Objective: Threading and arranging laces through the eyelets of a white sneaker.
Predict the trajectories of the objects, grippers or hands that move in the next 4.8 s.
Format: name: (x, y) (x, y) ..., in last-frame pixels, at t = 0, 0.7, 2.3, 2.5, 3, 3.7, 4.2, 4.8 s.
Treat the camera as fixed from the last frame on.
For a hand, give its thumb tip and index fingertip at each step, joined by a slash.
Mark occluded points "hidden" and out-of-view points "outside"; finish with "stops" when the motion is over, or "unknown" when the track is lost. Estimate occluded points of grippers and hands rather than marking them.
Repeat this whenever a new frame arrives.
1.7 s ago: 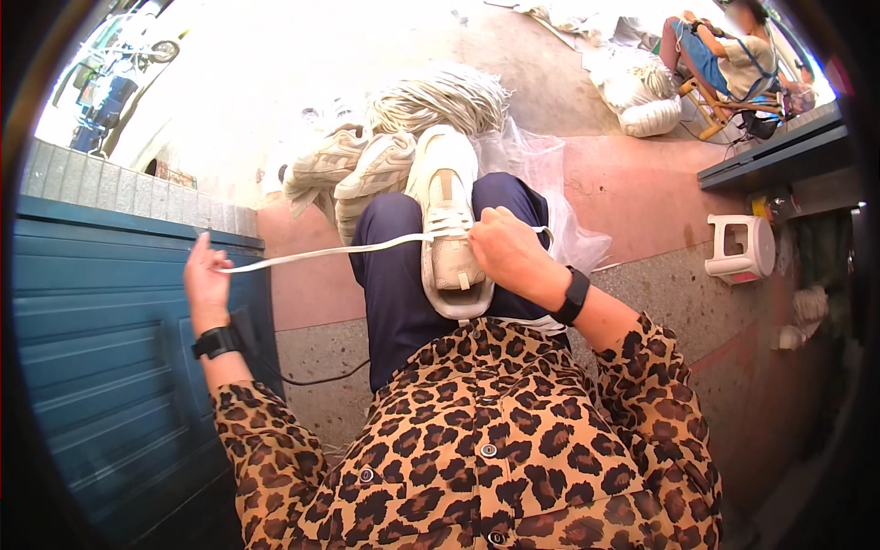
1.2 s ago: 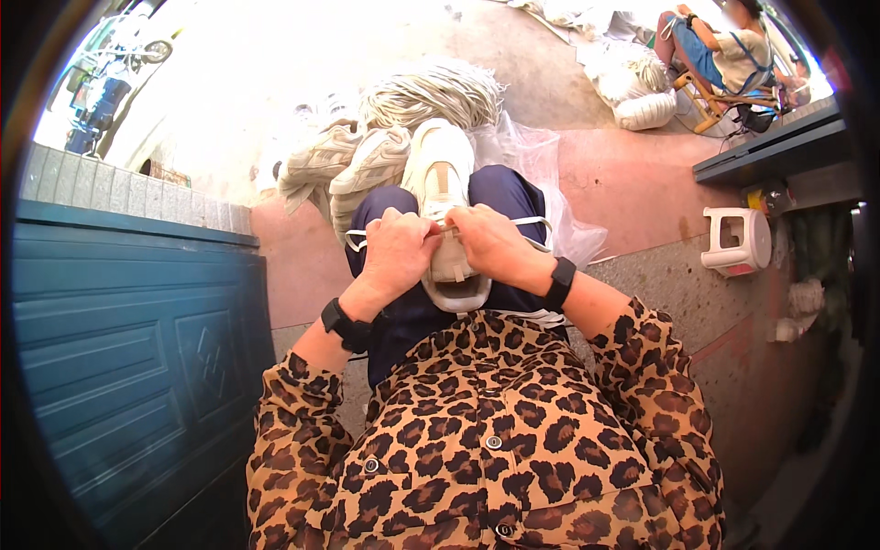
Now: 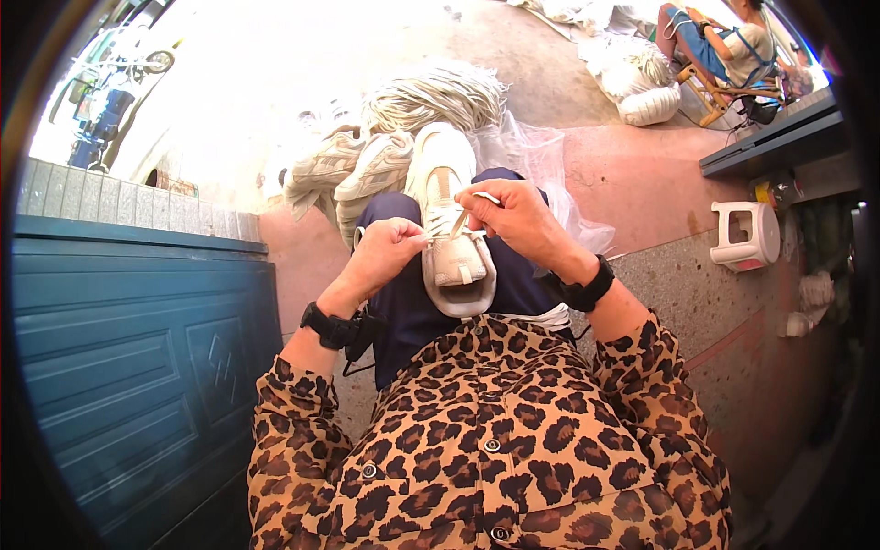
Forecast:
white sneaker: (450, 217) (451, 231) (445, 214) (445, 214) (447, 220) (447, 221) (448, 220) (447, 250)
white shoelace: (447, 223) (449, 225) (453, 233) (452, 234) (451, 237) (451, 233) (451, 233) (498, 215)
left hand: (425, 239)/(425, 244) (448, 244)/(444, 246) (151, 252)/(157, 246) (200, 237)/(208, 232) (406, 246)/(405, 242) (414, 249)/(413, 248) (427, 256)/(418, 250) (485, 216)/(482, 197)
right hand: (463, 201)/(456, 208) (434, 176)/(420, 147) (726, 220)/(728, 219) (679, 199)/(675, 191) (498, 235)/(496, 235) (485, 235)/(482, 231) (481, 250)/(490, 244) (486, 246)/(480, 238)

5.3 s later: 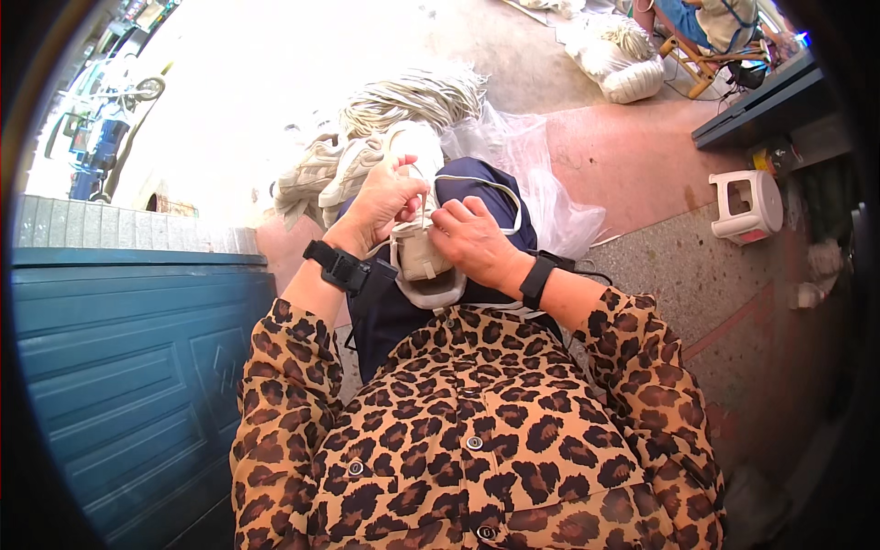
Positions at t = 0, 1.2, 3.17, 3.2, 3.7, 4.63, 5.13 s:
white shoelace: (428, 209) (397, 227) (418, 226) (418, 226) (417, 224) (395, 230) (412, 225)
left hand: (429, 186)/(421, 163) (375, 222)/(373, 205) (381, 256)/(381, 254) (381, 254)/(381, 254) (395, 255)/(382, 249) (389, 249)/(382, 232) (373, 236)/(370, 231)
right hand: (444, 240)/(438, 231) (407, 251)/(415, 246) (455, 237)/(461, 230) (453, 237)/(461, 231) (450, 244)/(457, 238) (399, 243)/(406, 239) (406, 260)/(407, 252)

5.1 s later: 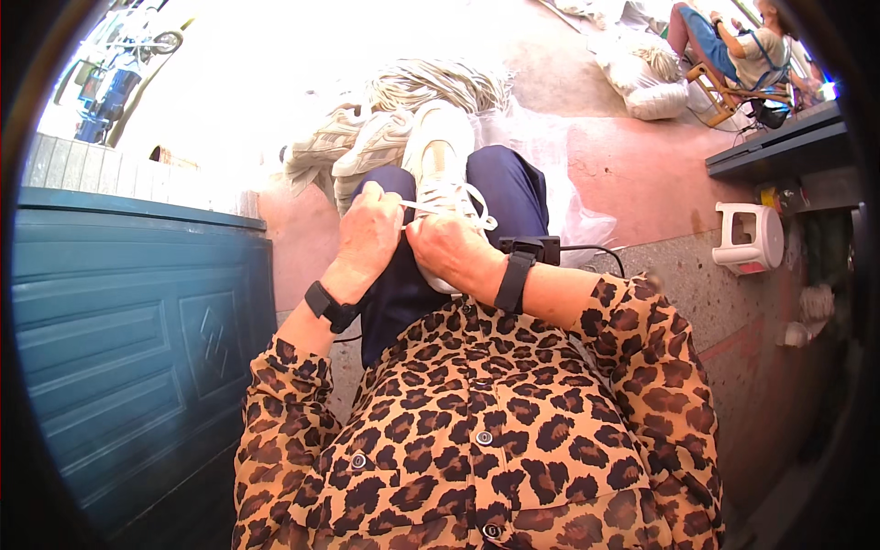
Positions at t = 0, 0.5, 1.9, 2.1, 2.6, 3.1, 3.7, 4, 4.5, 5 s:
white shoelace: (439, 205) (442, 212) (439, 226) (441, 225) (445, 213) (445, 217) (445, 211) (443, 202) (434, 223) (430, 186)
left hand: (397, 210)/(394, 205) (386, 207)/(381, 206) (318, 175)/(318, 156) (391, 234)/(396, 228) (405, 237)/(405, 233) (423, 249)/(416, 244) (425, 248)/(422, 242) (444, 228)/(443, 223) (458, 295)/(460, 273) (463, 285)/(452, 268)
right hand: (428, 240)/(430, 232) (476, 214)/(500, 221) (490, 241)/(490, 240) (493, 227)/(495, 229) (485, 220)/(488, 217) (478, 249)/(478, 236) (482, 245)/(477, 237) (469, 228)/(465, 221) (450, 176)/(450, 168) (454, 142)/(454, 133)

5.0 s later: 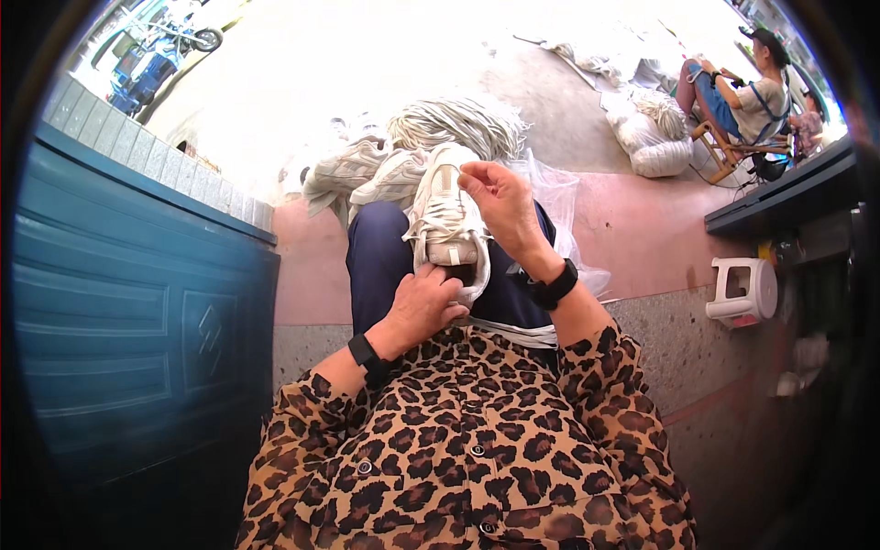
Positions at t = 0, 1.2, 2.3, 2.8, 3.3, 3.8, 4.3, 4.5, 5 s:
white sneaker: (445, 224) (377, 216) hidden hidden hidden hidden hidden hidden hidden
white shoelace: (441, 217) (344, 205) hidden hidden hidden hidden hidden hidden hidden
white sneaker: hidden (442, 223) (459, 233) (446, 220) (449, 225) (453, 223) (450, 229) stops
left hand: (461, 314)/(452, 297) (380, 282)/(373, 264) (437, 302)/(439, 282) (425, 242)/(410, 221) (429, 256)/(418, 237) (440, 265)/(427, 241) (435, 281)/(425, 258) (429, 279)/(421, 258) (469, 291)/(471, 285)
right hand: (467, 181)/(467, 173) (474, 250)/(477, 250) (522, 252)/(527, 252) (478, 253)/(483, 232) (480, 278)/(482, 260) (485, 276)/(489, 270) (482, 296)/(482, 286) (517, 284)/(515, 279) (507, 326)/(509, 327)

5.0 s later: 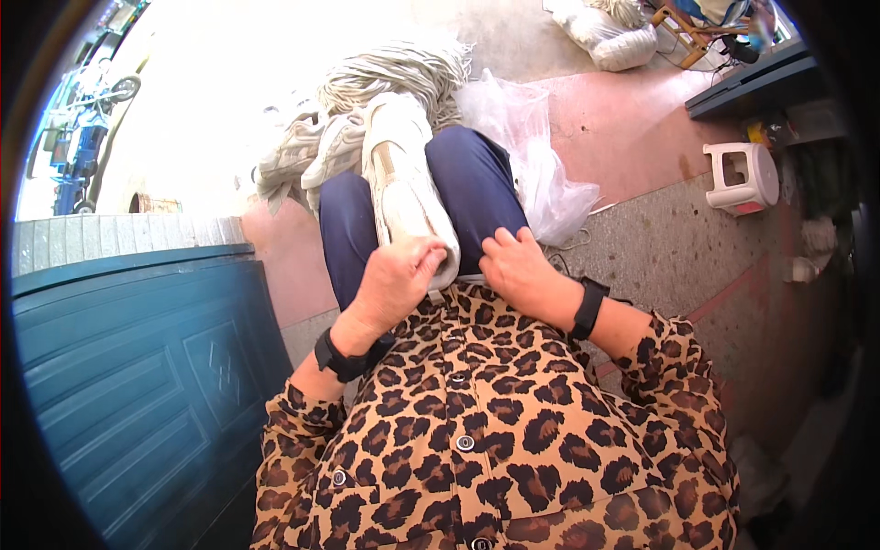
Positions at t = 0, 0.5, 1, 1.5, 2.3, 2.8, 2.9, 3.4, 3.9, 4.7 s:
white shoelace: hidden (448, 168) (416, 191) (417, 179) (404, 180) (406, 179) (403, 178) (395, 174) (406, 179) (400, 190)
left hand: (439, 254)/(439, 245) (410, 204)/(419, 216) (422, 194)/(427, 219) (405, 173)/(409, 188) (399, 202)/(390, 188) (400, 204)/(392, 189) (399, 200)/(389, 187) (381, 185)/(381, 178) (413, 197)/(406, 191) (201, 435)/(208, 430)
right hand: (495, 274)/(498, 275) (497, 149)/(499, 152) (414, 198)/(408, 198) (424, 178)/(419, 174) (422, 170)/(426, 172) (419, 174)/(427, 178) (416, 174)/(419, 180) (413, 167)/(409, 168) (414, 182)/(404, 172) (528, 215)/(524, 211)

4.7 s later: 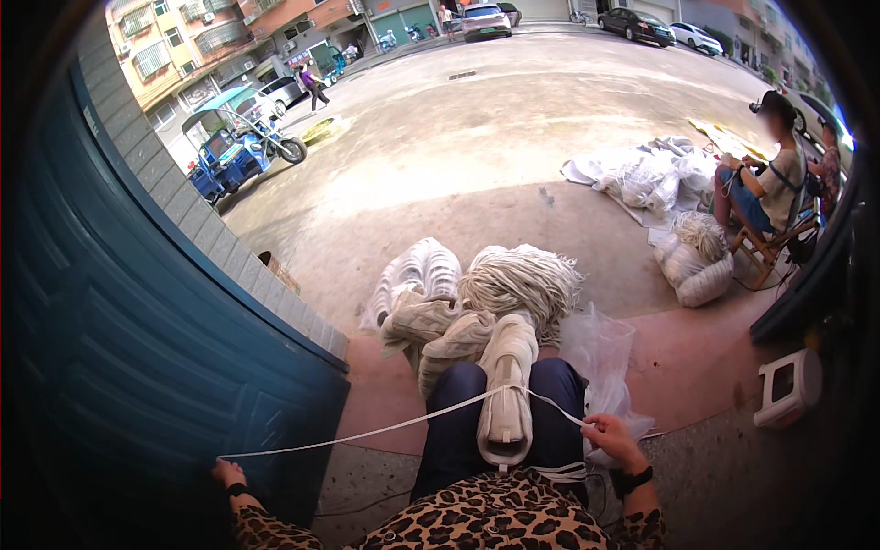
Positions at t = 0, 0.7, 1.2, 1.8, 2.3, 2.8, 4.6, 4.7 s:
white shoelace: (498, 389) (494, 394) (508, 376) (362, 440) (382, 421) (393, 425) (497, 385) (498, 383)
left hand: (215, 459)/(223, 462) (169, 496)/(173, 504) unknown
right hand: (583, 429)/(581, 427) (578, 428)/(576, 425) (640, 405)/(637, 401) (614, 325)/(607, 309) (384, 413)/(381, 425) (401, 399)/(400, 408) (559, 344)/(550, 347) (559, 345)/(550, 348)

